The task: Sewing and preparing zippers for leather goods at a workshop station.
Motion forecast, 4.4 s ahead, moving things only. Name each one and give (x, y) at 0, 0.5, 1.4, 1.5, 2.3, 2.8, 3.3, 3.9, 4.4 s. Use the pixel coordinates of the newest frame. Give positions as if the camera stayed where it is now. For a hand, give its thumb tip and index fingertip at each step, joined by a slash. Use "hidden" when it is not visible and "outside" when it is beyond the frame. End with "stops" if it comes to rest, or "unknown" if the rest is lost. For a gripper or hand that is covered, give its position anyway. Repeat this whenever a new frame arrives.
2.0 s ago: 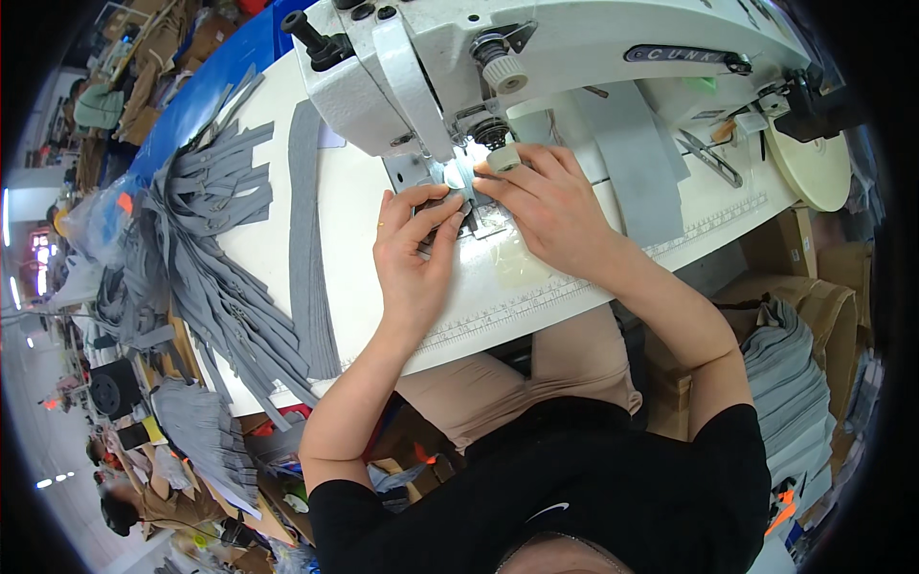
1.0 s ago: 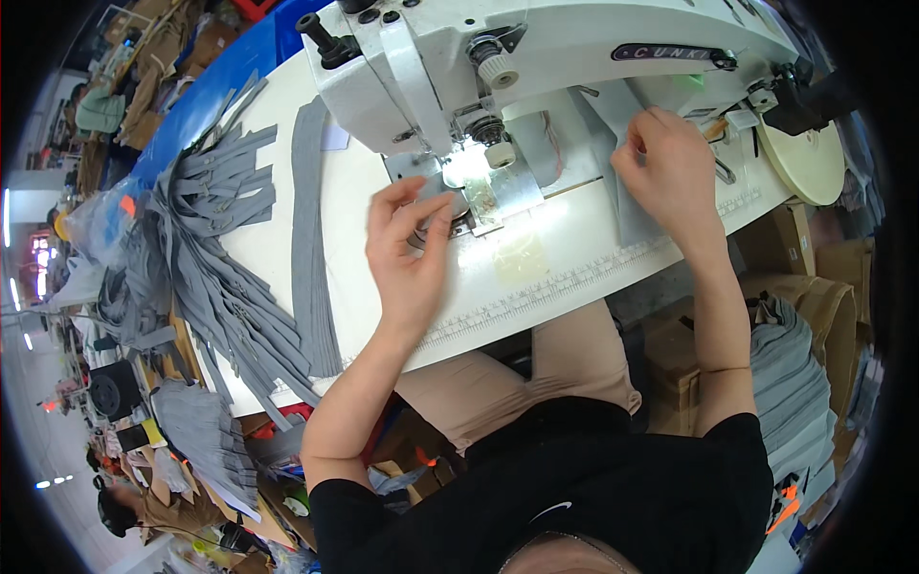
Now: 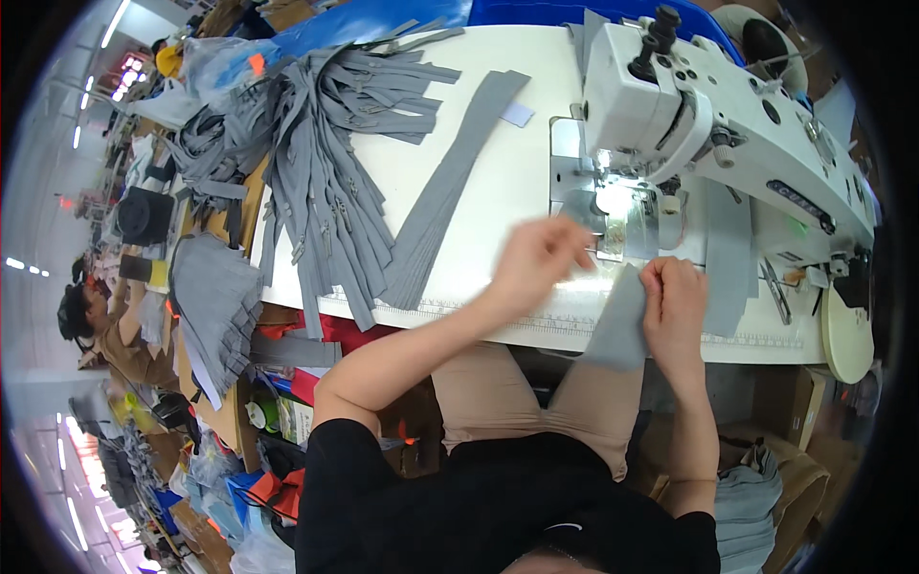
wide light grey fabric strip: (620, 324) (620, 325) (580, 324) (583, 329) (603, 310) (641, 293) (635, 325) (652, 344) (643, 356)
grey zipper: hidden (287, 203) (492, 193) (572, 271) (635, 305) (598, 308) (603, 323) (617, 333) (613, 340)
left hand: (574, 238)/(582, 242) (298, 184)/(290, 184) (488, 251)/(494, 206) (555, 300)/(551, 244) (583, 287)/(590, 279) (584, 294)/(598, 283) (594, 302)/(594, 285) (609, 316)/(603, 307) (613, 313)/(602, 305)
right hand: (647, 281)/(651, 275) (657, 268)/(657, 263) (595, 269)/(591, 271) (597, 273)/(590, 281) (625, 327)/(633, 335) (597, 323)/(599, 335) (639, 309)/(649, 305) (664, 311)/(669, 306) (649, 322)/(661, 305)

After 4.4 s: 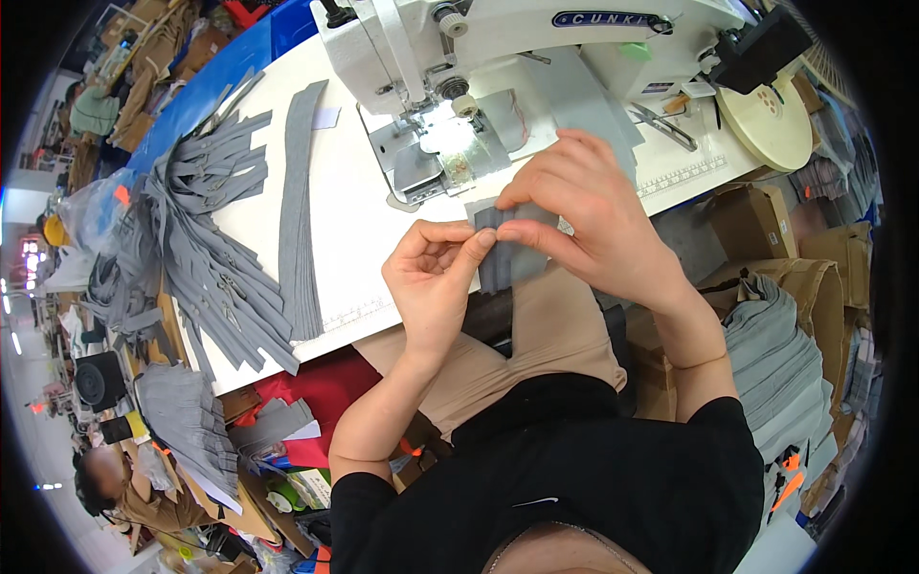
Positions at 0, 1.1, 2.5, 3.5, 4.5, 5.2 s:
wide light grey fabric strip: (530, 258) (529, 238) (531, 235) (534, 228) (529, 228) (548, 243)
grey zipper: (494, 261) (490, 241) (494, 239) (499, 234) (494, 229) (519, 236)
narrow grey fabric strip: (294, 208) (294, 208) (294, 208) (294, 208) (309, 206) (311, 163)
left hand: (485, 236)/(469, 235) (455, 206)/(423, 180) (378, 131)/(374, 91) (321, 161)/(318, 144) (324, 175)/(297, 159) (340, 159)/(320, 156)
right hand: (515, 224)/(515, 201) (474, 174)/(489, 171) (445, 130)/(463, 120) (448, 144)/(467, 133) (455, 133)/(468, 115) (469, 169)/(468, 130)

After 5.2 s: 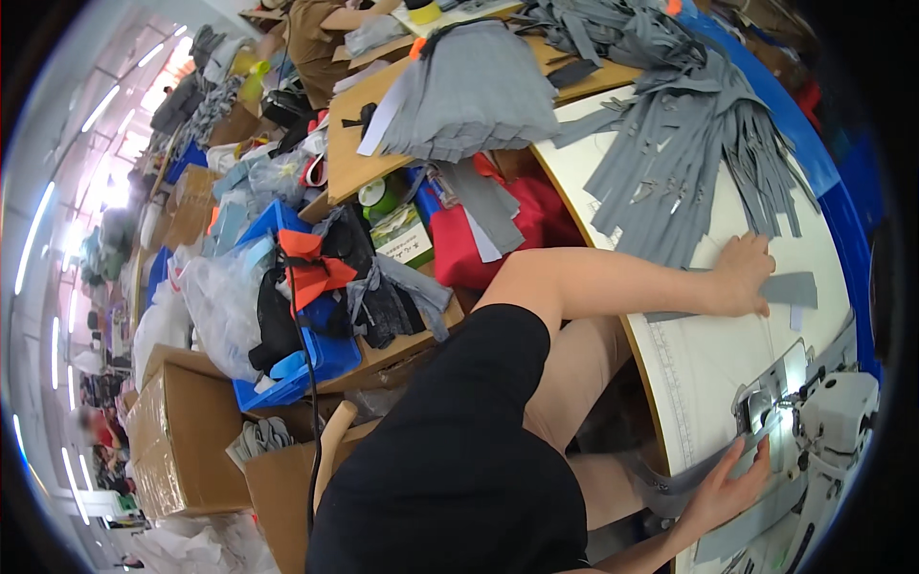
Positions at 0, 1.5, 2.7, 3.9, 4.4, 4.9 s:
wide light grey fabric strip: (675, 499) (747, 464) (743, 475) (743, 475) (761, 461) (758, 454)
grey zipper: (686, 478) (752, 444) (758, 455) (750, 454) (767, 440) (762, 435)
narrow grey fabric strip: (768, 290) (753, 314) (749, 489) (718, 508) (712, 495) (735, 466)
left hand: (759, 305)/(763, 283) (748, 288)/(748, 272) (734, 446)/(727, 444) (729, 458)/(727, 458) (752, 400)/(756, 395) (741, 403)/(759, 404)
right hand: (746, 444)/(769, 439) (698, 434)/(725, 426) (717, 474)/(731, 476) (713, 467)/(711, 466) (741, 436)/(738, 446) (741, 424)/(740, 439)

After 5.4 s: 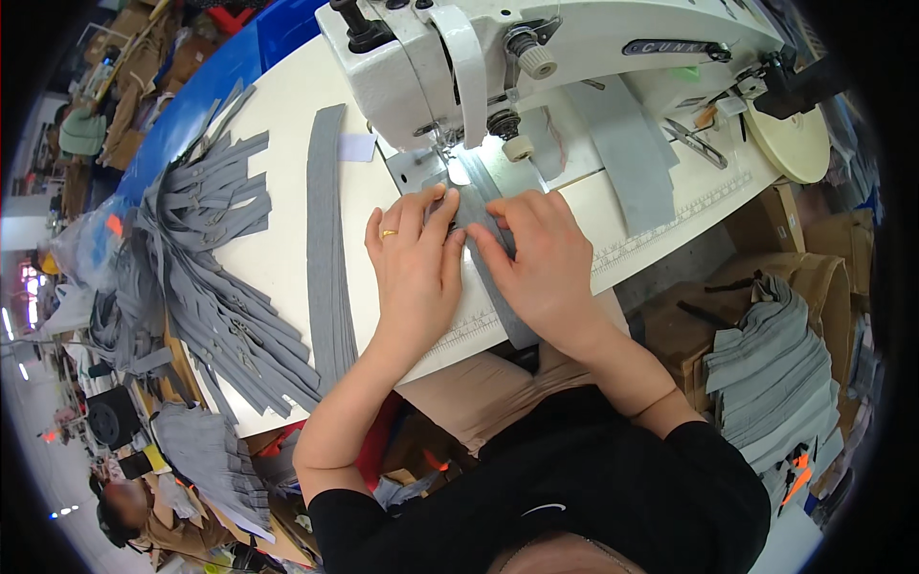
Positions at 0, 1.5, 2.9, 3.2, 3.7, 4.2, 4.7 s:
wide light grey fabric strip: (517, 178) (550, 299) (549, 242) (549, 242) (549, 242) (558, 269) (576, 307)
grey zipper: (487, 189) (527, 293) (513, 255) (532, 293) (530, 282) (535, 287) (547, 315)
narrow grey fabric strip: (488, 276) (494, 267) (461, 278) (454, 293) (496, 295) (504, 292) (513, 316)
left hand: (456, 237)/(453, 199) (434, 169)/(425, 161) (453, 263)/(464, 278) (426, 300)/(456, 312) (501, 372)/(507, 349) (554, 354)/(552, 359) (570, 375)/(566, 377)
right hand: (483, 231)/(499, 219) (473, 200)/(498, 194) (536, 343)/(556, 340) (552, 365)/(580, 362) (551, 349)/(577, 353) (562, 380)/(582, 373) (585, 409)/(580, 398)

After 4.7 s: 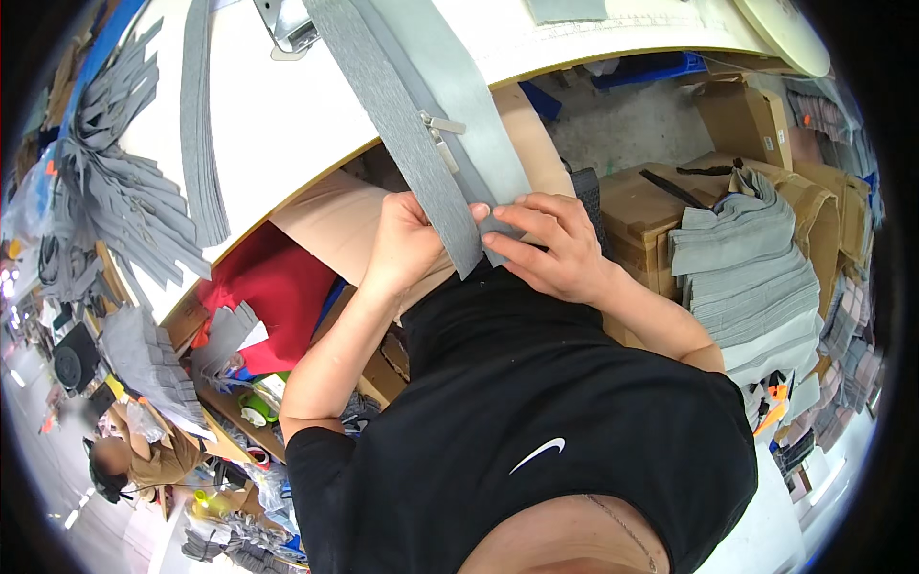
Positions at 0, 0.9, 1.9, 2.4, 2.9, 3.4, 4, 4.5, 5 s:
wide light grey fabric strip: (471, 115) (456, 98) (440, 70) (420, 46) (410, 27) (405, 13) (396, 4) outside outside
grey zipper: (439, 129) (414, 119) (418, 118) (400, 86) (381, 56) (376, 35) (365, 24) (359, 13) (352, 1)
narrow grey fabric strip: (402, 136) (361, 140) (366, 75) (358, 77) (357, 77) (350, 53) (345, 44) (344, 37) (342, 26)
left hand: (479, 209)/(476, 212) (412, 137)/(426, 150) (321, 36)/(329, 18) (323, 40)/(326, 22) (323, 45)/(323, 25) (324, 45)/(325, 22) (320, 41)/(322, 20) stops
right hand: (507, 258)/(491, 236) (502, 267)/(490, 261) (490, 254)/(468, 243) (467, 218)/(445, 207) (430, 159)/(413, 136) (408, 109)/(390, 88) (395, 87)/(381, 66) (390, 76)/(373, 51) (385, 72)/(370, 40)

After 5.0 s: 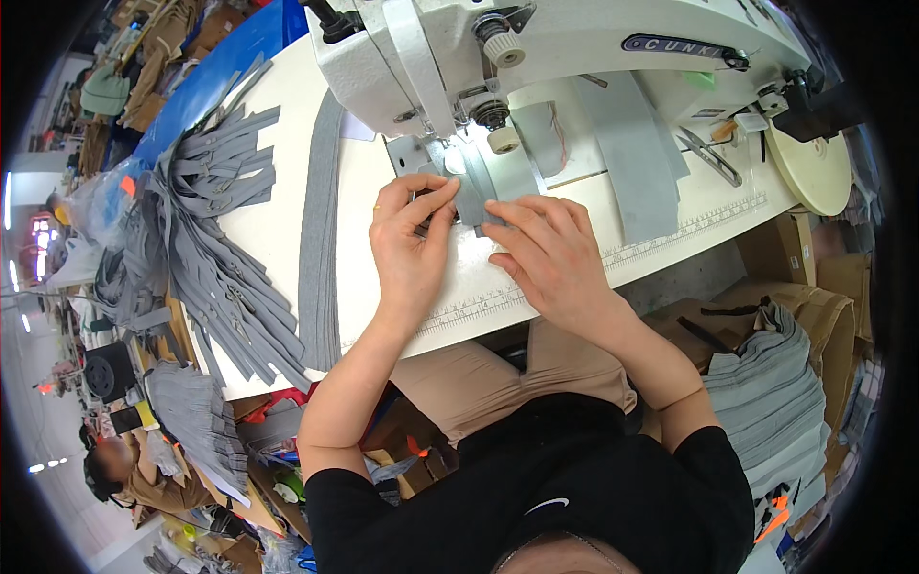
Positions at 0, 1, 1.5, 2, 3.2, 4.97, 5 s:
wide light grey fabric strip: (639, 162) (626, 140) (642, 162) (545, 302) (502, 306) (565, 314) (561, 321)
grey zipper: hidden hidden hidden hidden (261, 202) (532, 310) (527, 314)
left hand: (450, 208)/(454, 188) (455, 202)/(454, 191) (458, 204)/(458, 192) (559, 225)/(563, 211) (281, 202)/(274, 191) (503, 354)/(507, 315) (510, 352)/(513, 317)
right hand: (501, 261)/(495, 230) (632, 169)/(632, 159) (659, 155)/(669, 155) (558, 423)/(556, 411) (497, 263)/(505, 251) (552, 288)/(553, 280) (549, 290)/(547, 281)

